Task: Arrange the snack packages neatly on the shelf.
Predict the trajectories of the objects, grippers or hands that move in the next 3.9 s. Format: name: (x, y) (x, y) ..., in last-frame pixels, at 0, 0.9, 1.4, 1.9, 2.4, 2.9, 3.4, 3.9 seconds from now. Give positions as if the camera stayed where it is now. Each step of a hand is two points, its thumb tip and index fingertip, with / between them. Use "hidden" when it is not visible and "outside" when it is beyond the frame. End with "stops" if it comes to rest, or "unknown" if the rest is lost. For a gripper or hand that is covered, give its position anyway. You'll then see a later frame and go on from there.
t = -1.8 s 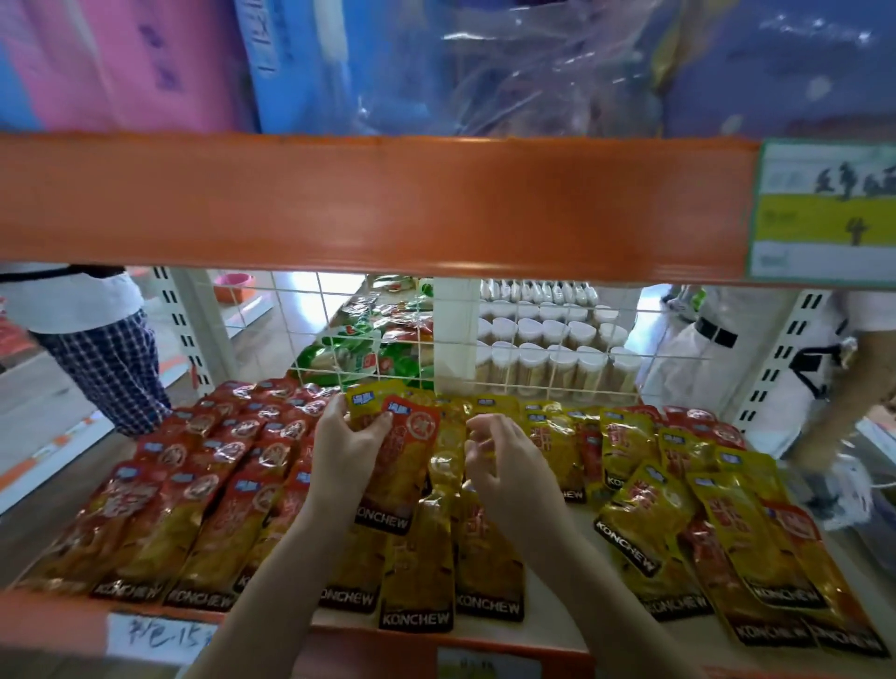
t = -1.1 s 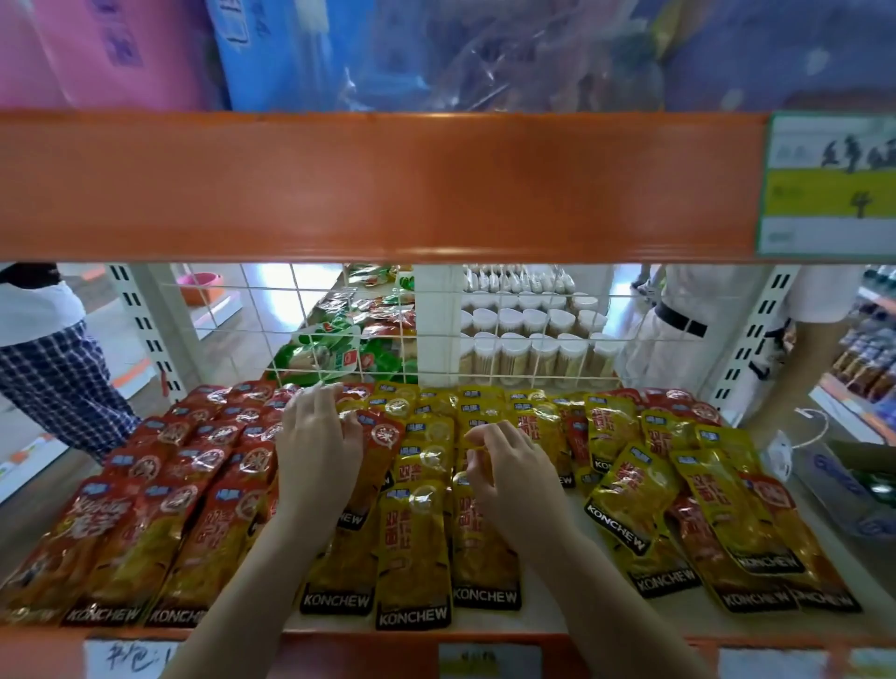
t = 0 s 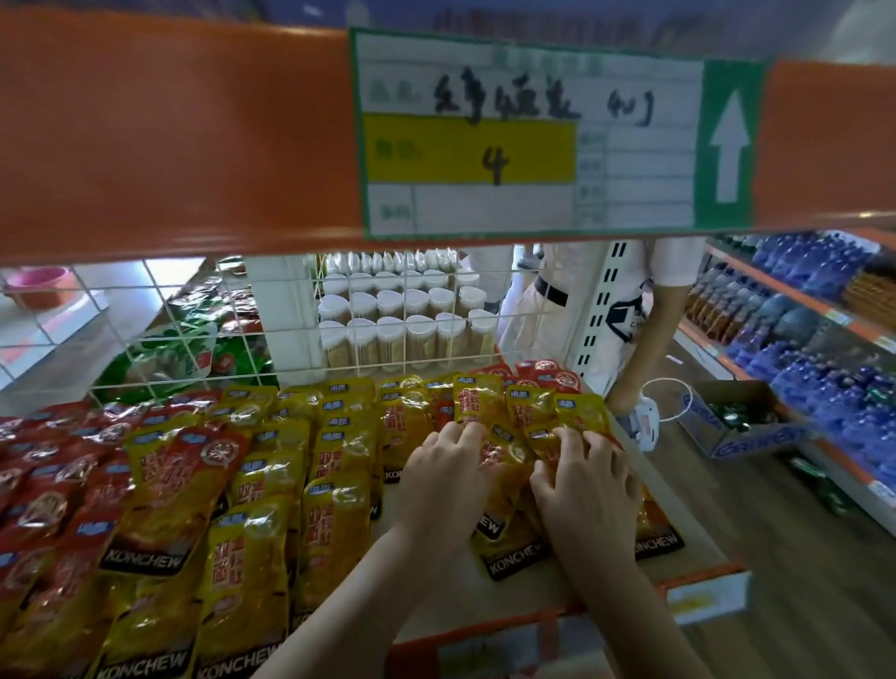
yellow snack packet: (571, 455) (526, 432) (560, 430) (558, 437) (471, 445) (281, 452) (241, 444) (232, 459)
yellow snack packet: (504, 479) (488, 468) (524, 466) (525, 475) (451, 492) (244, 494) (188, 474) (200, 466)
yellow snack packet: (511, 542) (511, 542) (511, 542) (487, 517) (342, 490) (154, 493) (131, 511) (142, 508)
left hand: (504, 448)/(489, 414) (476, 423)/(485, 405) (472, 458)/(454, 434) (445, 453)/(433, 424) (313, 417)/(322, 405) (138, 423)/(145, 413) (114, 444)/(122, 422) (112, 455)/(124, 425)
right hand: (537, 454)/(561, 418) (504, 421)/(505, 418) (556, 412)/(556, 416) (549, 419)/(548, 427) (458, 427)/(466, 419) (237, 439)/(296, 400) (226, 440)/(262, 383) (232, 445)/(253, 398)

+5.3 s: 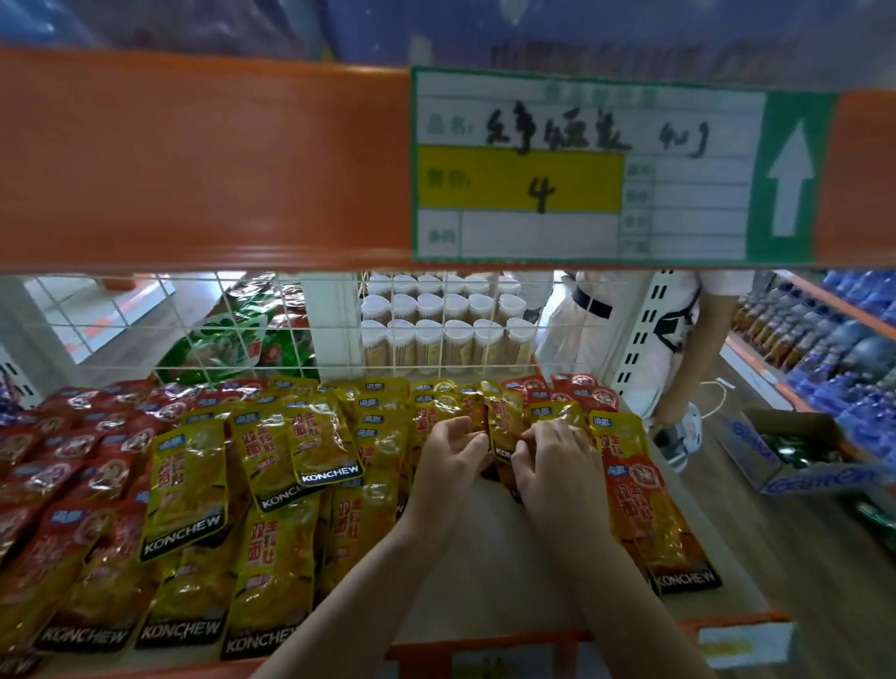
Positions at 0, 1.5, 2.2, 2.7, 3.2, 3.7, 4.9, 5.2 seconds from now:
yellow snack packet: (186, 487) (198, 441) (191, 450) stops
bunch of red and yellow snack packets: (641, 504) (641, 504) (641, 504) (641, 504) (611, 511) (604, 513) (613, 486) (521, 457)
left hand: (484, 429)/(472, 415) (173, 438)/(159, 438) (308, 445)/(314, 418) (463, 436)/(473, 423) (561, 464)/(571, 450) (561, 483)/(578, 463) (531, 439)/(548, 429) (437, 412)/(450, 409)
right hand: (517, 441)/(522, 435) (428, 440)/(417, 441) (410, 463)/(403, 470) (493, 426)/(485, 418) (591, 455)/(638, 435) (572, 453)/(632, 430) (615, 429)/(651, 417) (523, 399)/(554, 390)

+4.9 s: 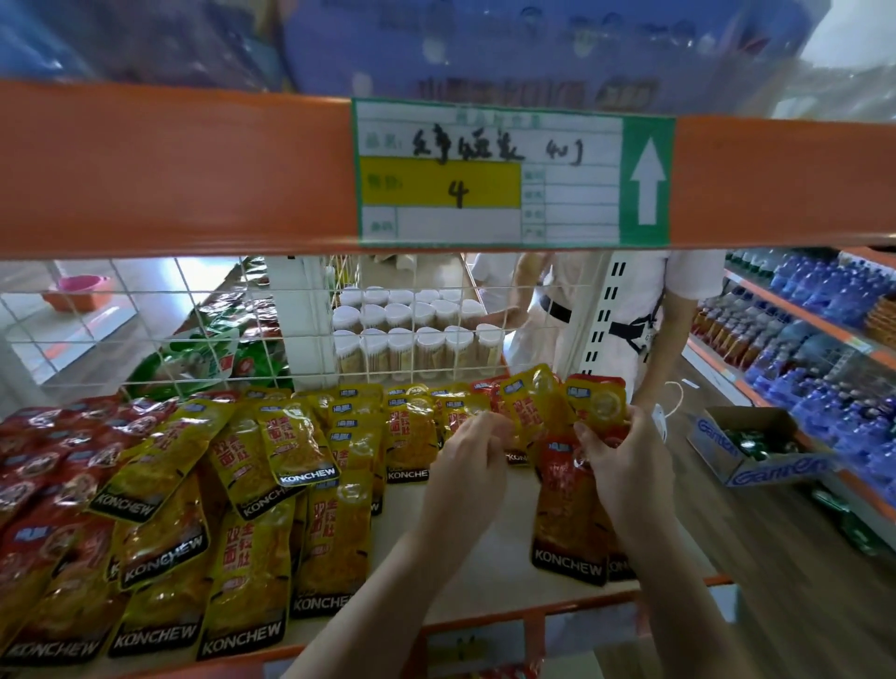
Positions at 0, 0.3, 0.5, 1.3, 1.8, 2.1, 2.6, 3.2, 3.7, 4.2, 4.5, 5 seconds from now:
bunch of red and yellow snack packets: (574, 473) (484, 449) (382, 463) (173, 461) (123, 505) stops
bunch of red snack packets: hidden hidden (561, 422) (561, 422) (561, 422) (561, 422) (535, 409) (527, 409) (519, 414) (534, 409) (551, 422) (508, 419)
left hand: (496, 432)/(512, 422) (406, 409)/(419, 406) (291, 445)/(313, 425) (172, 466)/(171, 443) (284, 448)/(289, 420) (420, 429)/(428, 411) (477, 424)/(484, 413) (468, 436)/(479, 430) (462, 436)/(476, 431) (459, 438)/(474, 429) (462, 428)/(478, 418) (483, 407)/(483, 407)
right hand: (573, 419)/(606, 407) (487, 394)/(515, 384) (387, 405)/(410, 382) (220, 402)/(218, 424) (339, 426)/(328, 428) (471, 419)/(469, 407) (506, 423)/(554, 390) (505, 419)/(552, 391) (487, 417)/(536, 390) (516, 423)/(549, 403) (528, 427)/(569, 388) (471, 364)/(512, 369)

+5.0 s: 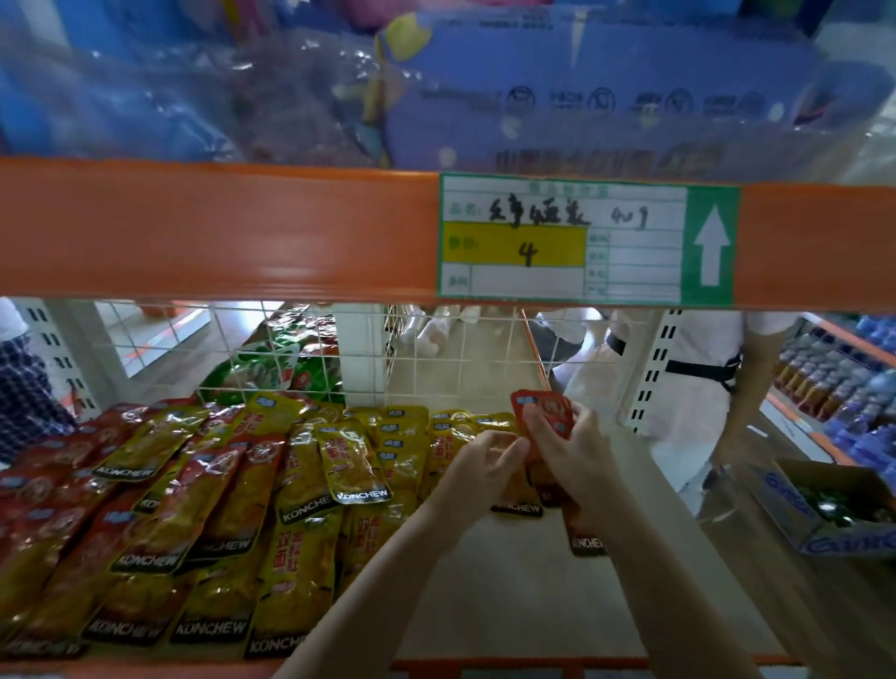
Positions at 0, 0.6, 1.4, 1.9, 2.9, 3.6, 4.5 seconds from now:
bunch of red snack packets: (553, 455) (381, 471) (240, 450) (236, 485) stops
red snack packet: (549, 450) (549, 450) (549, 450) (549, 450) (562, 438) (386, 412) (233, 427)
left hand: (528, 440)/(528, 440) (379, 447)/(363, 432) (236, 425)/(211, 392) (411, 435)/(417, 411) (449, 461)/(464, 445) (386, 393)/(369, 372) (395, 465)/(391, 428)
right hand: (518, 397)/(559, 404) (429, 421)/(417, 412) (440, 447)/(431, 447) (459, 438)/(452, 435) (556, 440)/(582, 415) (426, 410)/(409, 406) (426, 454)/(423, 443)

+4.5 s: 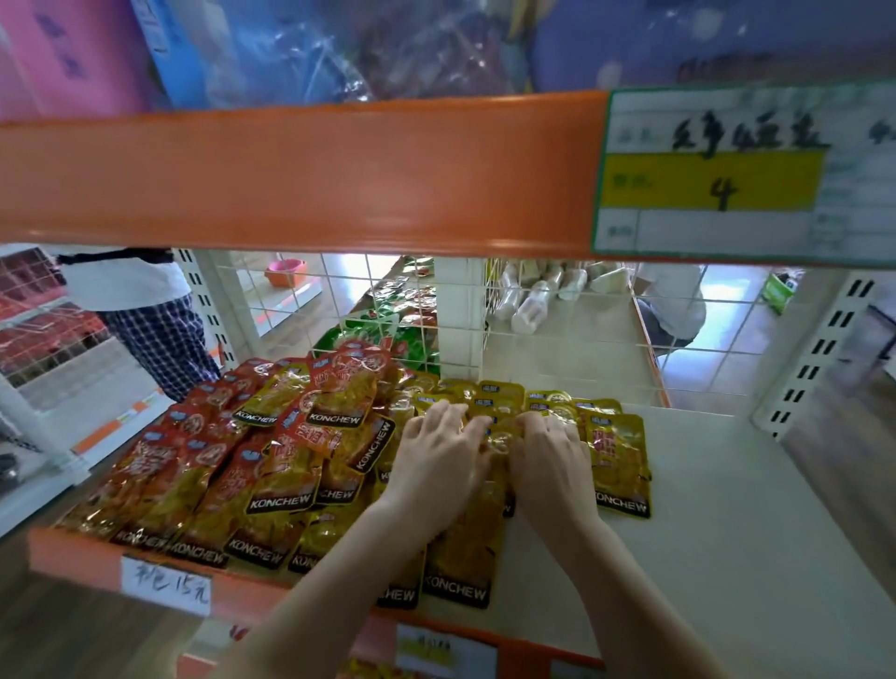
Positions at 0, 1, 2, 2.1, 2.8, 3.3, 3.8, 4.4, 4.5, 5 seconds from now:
yellow snack packet: (550, 445) (550, 445) (555, 438) (554, 437) (554, 439) (555, 437) (555, 432) (560, 433) (561, 434) (569, 447)
left hand: (491, 440)/(488, 403) (537, 444)/(538, 426) (554, 506)/(549, 484) (556, 501)/(552, 482) (557, 505)/(561, 481) (548, 487)/(549, 479) (546, 495)/(546, 480) (573, 486)/(561, 492) (577, 484)/(562, 498) (566, 433)/(550, 407)
right hand: (522, 432)/(520, 421) (596, 416)/(602, 401) (586, 449)/(621, 428) (588, 444)/(622, 429) (604, 444)/(613, 426) (580, 437)/(584, 425) (592, 434)/(598, 418) (587, 438)/(615, 412) (589, 436)/(617, 419) (581, 404)/(583, 401)

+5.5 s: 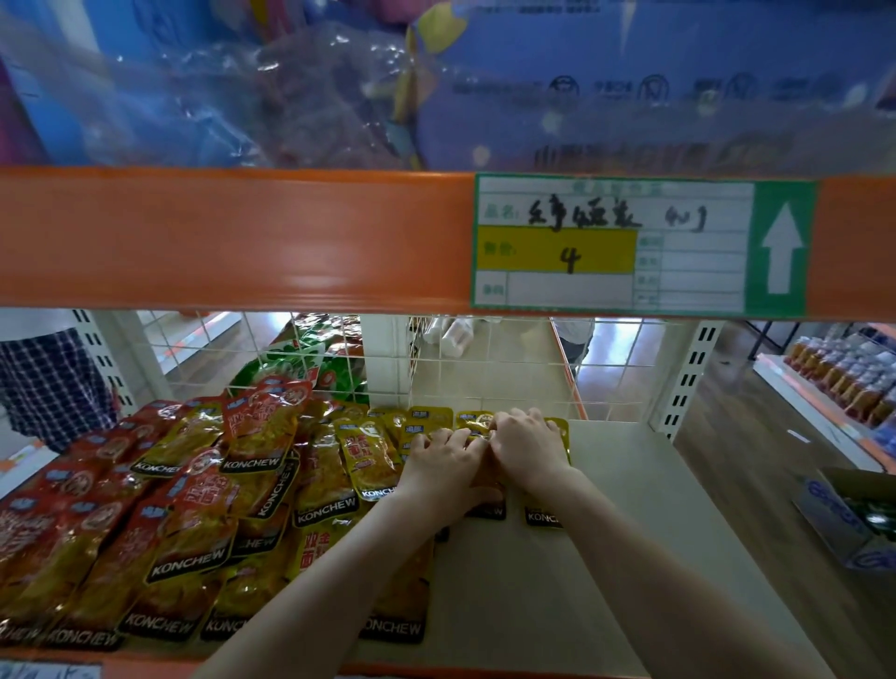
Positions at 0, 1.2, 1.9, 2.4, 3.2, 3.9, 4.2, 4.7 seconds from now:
yellow snack packet: (368, 456) (368, 456) (368, 456) (368, 456) (448, 446) (477, 502) (477, 503) (485, 503)
yellow snack packet: (549, 473) (534, 476) (525, 482) stops
yellow snack packet: (483, 466) (481, 463) (455, 488) stops
left hand: (498, 486)/(482, 435) (490, 522)/(485, 495) (366, 451)/(368, 428) (365, 494)/(352, 467) (380, 462)/(388, 451) (448, 474)/(454, 464) (451, 477)/(455, 468) (470, 469)/(475, 452)
right hand: (494, 426)/(496, 424) (546, 453)/(553, 432) (417, 452)/(413, 430) (381, 482)/(386, 437) (492, 442)/(464, 419) (504, 486)/(498, 474) (499, 490)/(497, 481) (526, 477)/(538, 452)

